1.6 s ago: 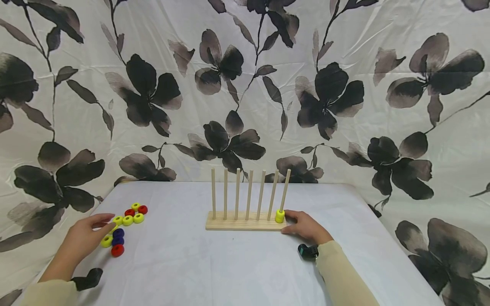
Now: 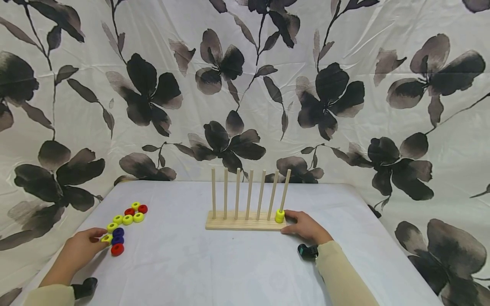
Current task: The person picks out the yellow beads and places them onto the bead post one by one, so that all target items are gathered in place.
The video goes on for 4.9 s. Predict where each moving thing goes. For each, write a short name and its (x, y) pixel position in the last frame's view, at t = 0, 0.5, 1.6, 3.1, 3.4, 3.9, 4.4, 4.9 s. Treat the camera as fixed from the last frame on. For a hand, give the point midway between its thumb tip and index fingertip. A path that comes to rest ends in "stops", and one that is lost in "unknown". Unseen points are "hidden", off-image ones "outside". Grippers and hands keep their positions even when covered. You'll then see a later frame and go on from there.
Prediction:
yellow bead: (107, 238) (107, 238) (114, 223) (163, 191) (170, 186) (181, 176) (193, 167) (205, 163)
left hand: (103, 240) (105, 241) (112, 222) (161, 189) (168, 185) (178, 176) (189, 168) (200, 163)

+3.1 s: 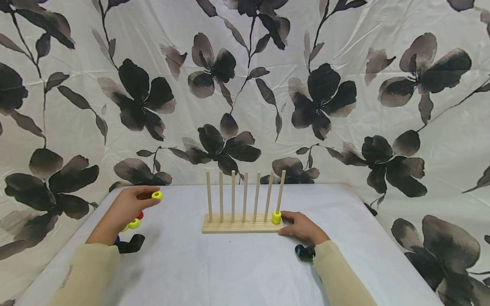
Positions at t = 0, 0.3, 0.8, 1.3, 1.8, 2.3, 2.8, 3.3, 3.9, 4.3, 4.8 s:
yellow bead: (157, 196) (164, 191) (175, 180) (187, 171) (199, 166) (211, 165) (226, 164) (241, 163) (258, 162) (268, 163) (276, 164)
left hand: (156, 193) (163, 189) (172, 180) (183, 171) (194, 166) (205, 165) (220, 164) (235, 164) (253, 162) (262, 163) (270, 164)

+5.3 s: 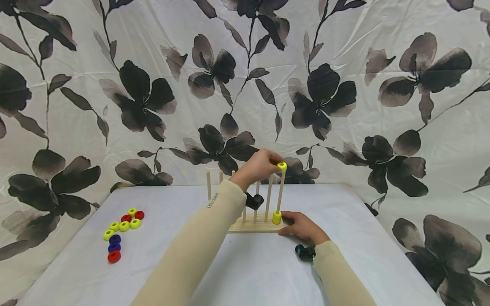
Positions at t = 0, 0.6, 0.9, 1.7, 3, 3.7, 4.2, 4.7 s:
yellow bead: (282, 167) (284, 168) (285, 169) (278, 211) stops
left hand: (275, 166) (277, 167) (278, 168) (276, 168) (236, 158) (209, 160) (190, 164) (171, 174)

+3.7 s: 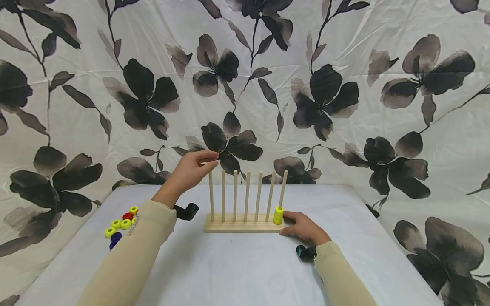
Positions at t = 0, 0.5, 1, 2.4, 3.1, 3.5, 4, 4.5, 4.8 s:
left hand: (212, 159) (193, 163) (174, 172) (145, 200) (139, 210) (136, 214) (134, 218) stops

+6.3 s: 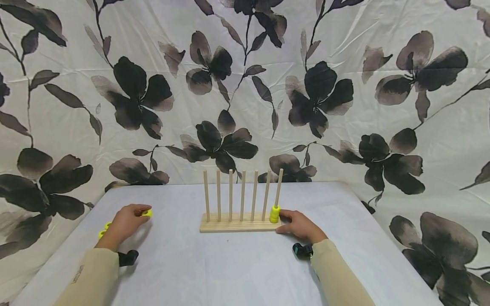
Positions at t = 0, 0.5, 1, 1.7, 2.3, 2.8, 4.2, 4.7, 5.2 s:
yellow bead: (148, 213) (158, 210) (166, 208) (177, 207) (189, 205) (199, 202) (239, 185) (250, 177) (261, 173)
left hand: (145, 213) (157, 209) (164, 207) (174, 205) (185, 204) (194, 201) (234, 185) (243, 177) (255, 173)

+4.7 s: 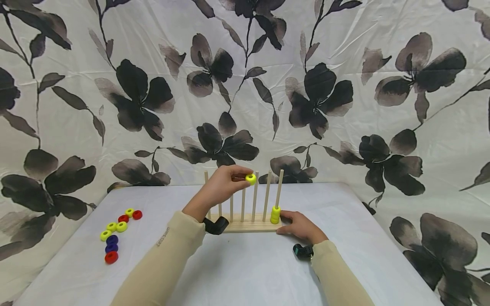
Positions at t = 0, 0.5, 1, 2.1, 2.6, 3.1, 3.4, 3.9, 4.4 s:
yellow bead: (251, 178) (262, 174) (270, 169) (279, 166) (283, 167) (282, 178) (277, 206) stops
left hand: (245, 178) (256, 174) (264, 169) (274, 166) (276, 166) (276, 169) (275, 168) (265, 164) (247, 163)

